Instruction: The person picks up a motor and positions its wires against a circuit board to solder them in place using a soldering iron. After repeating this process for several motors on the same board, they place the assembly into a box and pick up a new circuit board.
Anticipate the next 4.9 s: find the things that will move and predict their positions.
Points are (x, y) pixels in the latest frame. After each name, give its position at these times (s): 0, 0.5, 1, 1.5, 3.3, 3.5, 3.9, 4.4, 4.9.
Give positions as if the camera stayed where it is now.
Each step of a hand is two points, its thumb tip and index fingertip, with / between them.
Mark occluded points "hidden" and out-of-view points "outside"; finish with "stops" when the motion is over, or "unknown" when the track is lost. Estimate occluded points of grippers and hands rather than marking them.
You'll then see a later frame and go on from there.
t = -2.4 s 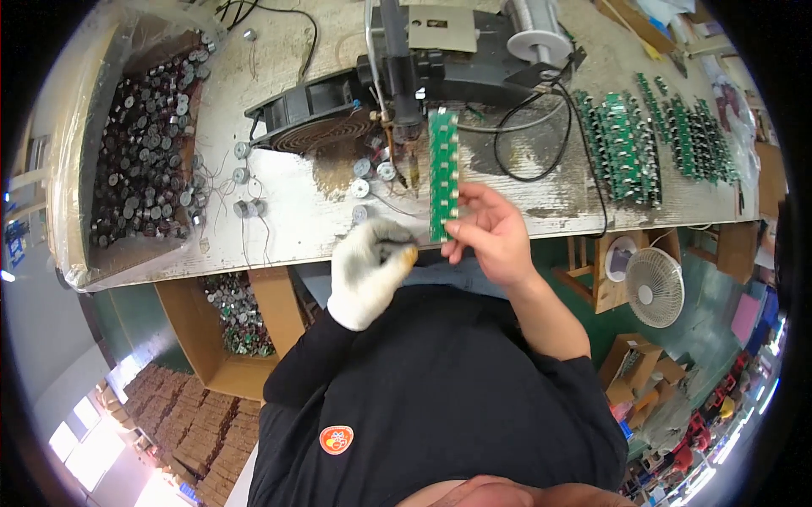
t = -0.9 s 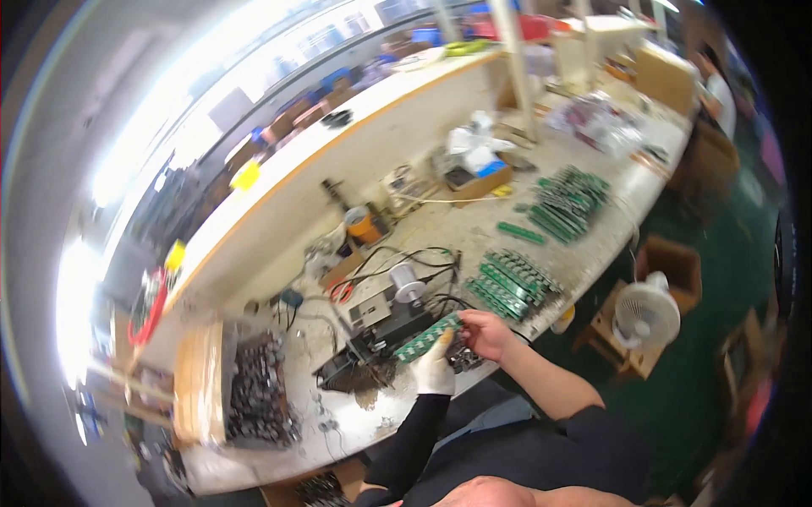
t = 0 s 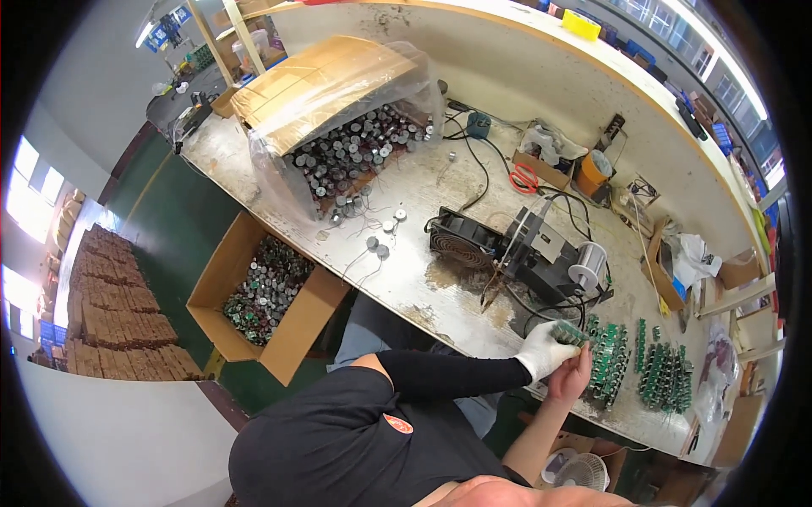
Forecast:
green circuit board strip with wired motors: (570, 335) (570, 330) (561, 332) (561, 324) (542, 327) (505, 331) (297, 300) hidden hidden
left hand: (576, 346)/(579, 337) (574, 342)/(578, 332) (562, 341)/(565, 328) (549, 326)/(555, 319) (550, 352)/(552, 349) (520, 355)/(521, 352) (312, 296)/(315, 298) (277, 311)/(278, 311) (374, 260)/(370, 252)
right hand: (591, 346)/(582, 334) (587, 343)/(587, 328) (570, 336)/(582, 327) (563, 325)/(567, 317) (574, 363)/(599, 352) (589, 364)/(608, 357) (600, 351)/(614, 341) (611, 354)/(627, 345) (610, 362)/(622, 359)

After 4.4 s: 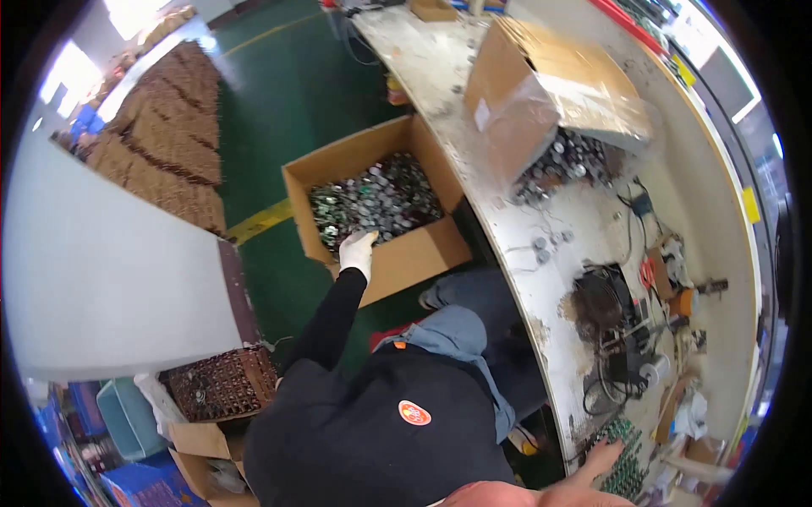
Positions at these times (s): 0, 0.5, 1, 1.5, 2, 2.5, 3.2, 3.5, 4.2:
green circuit board strip: hidden (613, 438) (593, 435) (562, 392) (557, 388) (549, 382) stops
small round silver motor with wires: (543, 256) (543, 256) (545, 256) (546, 289) (546, 320) (551, 322) (556, 323) (555, 322) hidden
left hand: (374, 233)/(371, 232) (523, 256)/(522, 246) (532, 258)/(537, 250) (557, 278)/(553, 272) (549, 346)/(549, 345) (550, 360)/(553, 356) (556, 361)/(555, 358) (555, 358)/(554, 355) (562, 354)/(556, 356)
right hand: (607, 438)/(620, 438) (604, 444)/(612, 447) (595, 427)/(602, 427) (564, 390)/(571, 394) (561, 386)/(569, 381) (553, 381)/(560, 375) (547, 380)/(560, 365) (554, 379)/(571, 365) (551, 379)/(565, 368)

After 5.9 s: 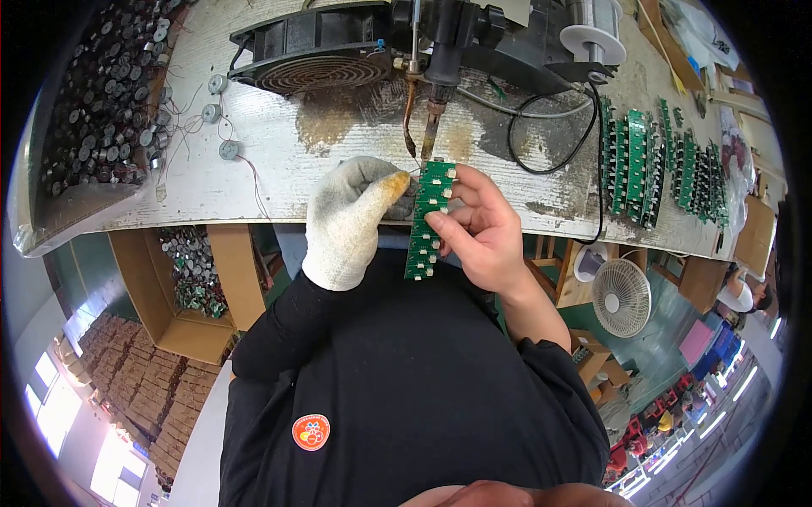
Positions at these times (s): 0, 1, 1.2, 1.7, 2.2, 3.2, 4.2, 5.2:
green circuit board strip: (430, 221) (442, 205) (447, 200) (442, 197) (430, 200) (428, 202) stops
left hand: (397, 178)/(401, 181) (330, 200)/(312, 162) (252, 205)/(241, 176) (273, 193)/(276, 176) (375, 198)/(376, 191) (399, 180)/(401, 185) (395, 178)/(398, 184) (397, 171)/(397, 181)
right hand: (436, 221)/(446, 171) (446, 209)/(457, 152) (448, 211)/(463, 148) (444, 209)/(459, 148) (433, 221)/(452, 150) (430, 225)/(453, 152) stops

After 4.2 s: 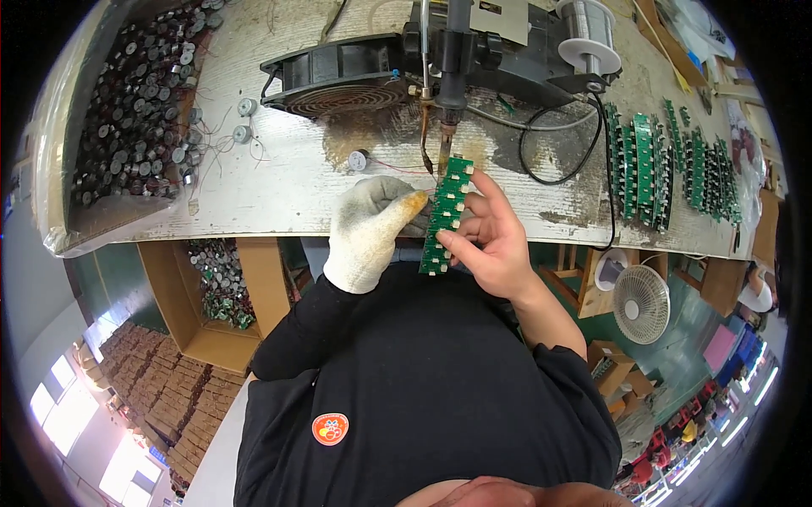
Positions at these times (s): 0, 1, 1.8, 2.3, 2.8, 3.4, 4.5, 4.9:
green circuit board strip: (445, 215) (445, 218) (460, 198) (455, 198) (450, 196) stops
small round silver motor with wires: (242, 133) (242, 133) (242, 133) (242, 133) (320, 174) hidden hidden hidden
left hand: (414, 194)/(417, 200) (416, 188)/(416, 197) (251, 174)/(241, 156) (278, 156)/(276, 142) (376, 202)/(369, 186) (400, 195)/(401, 193) (406, 185)/(414, 188) (408, 187)/(413, 187)
right hand: (447, 241)/(469, 170) (447, 241)/(469, 173) (463, 212)/(486, 156) (457, 213)/(480, 157) (452, 215)/(477, 156) (445, 227)/(466, 165) stops

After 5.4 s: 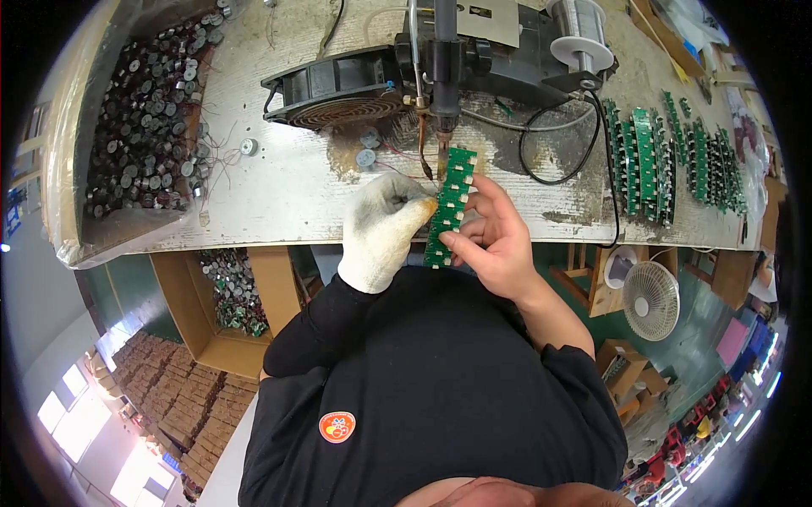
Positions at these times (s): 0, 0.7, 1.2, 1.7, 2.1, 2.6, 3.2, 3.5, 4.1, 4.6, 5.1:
green circuit board strip: (450, 208) (451, 209) (462, 189) (453, 187) stops
small round silver motor with wires: (249, 147) (249, 147) (249, 147) (256, 160) (261, 170) (263, 170) (270, 166) (269, 161) (267, 151) (259, 138) (257, 151)
left hand: (426, 203)/(424, 198) (431, 203)/(429, 204) (315, 180)/(291, 165) (277, 158)/(263, 168) (253, 171)/(246, 174) (234, 196)/(221, 179) (206, 171)/(191, 157) (259, 169)/(274, 156) (252, 152)/(249, 139) (237, 144)/(233, 136) (202, 149)/(214, 145)
right hand: (450, 240)/(470, 175) (450, 240)/(469, 175) (456, 217)/(477, 163) (452, 214)/(471, 159) stops

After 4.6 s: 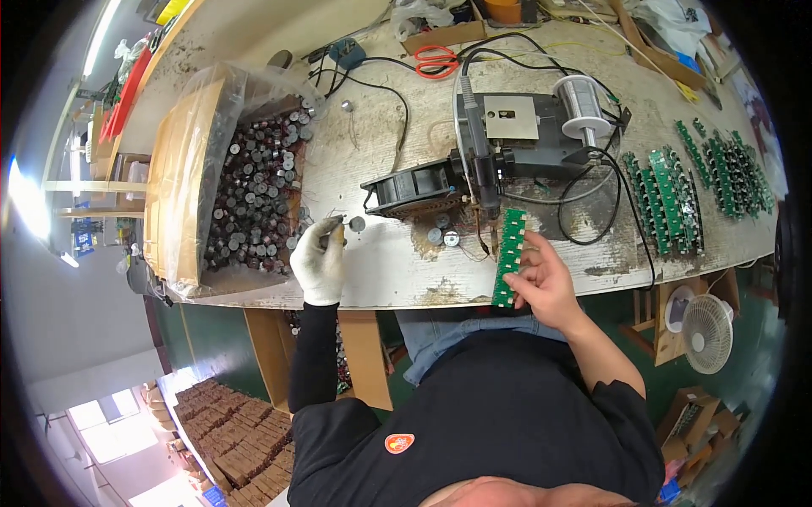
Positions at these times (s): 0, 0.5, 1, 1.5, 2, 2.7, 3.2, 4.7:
left hand: (338, 228)/(335, 222) (311, 230)/(319, 227) (336, 233)/(325, 214) (400, 263)/(408, 257) (473, 283)/(477, 282) (479, 268)/(480, 271) (480, 261)/(480, 266) (486, 273)/(487, 275)
right hand: (510, 278)/(522, 233) (511, 279)/(522, 233) (510, 278)/(521, 232) (507, 288)/(522, 233) (501, 296)/(511, 241) (504, 294)/(518, 242) (507, 292)/(520, 240) unknown

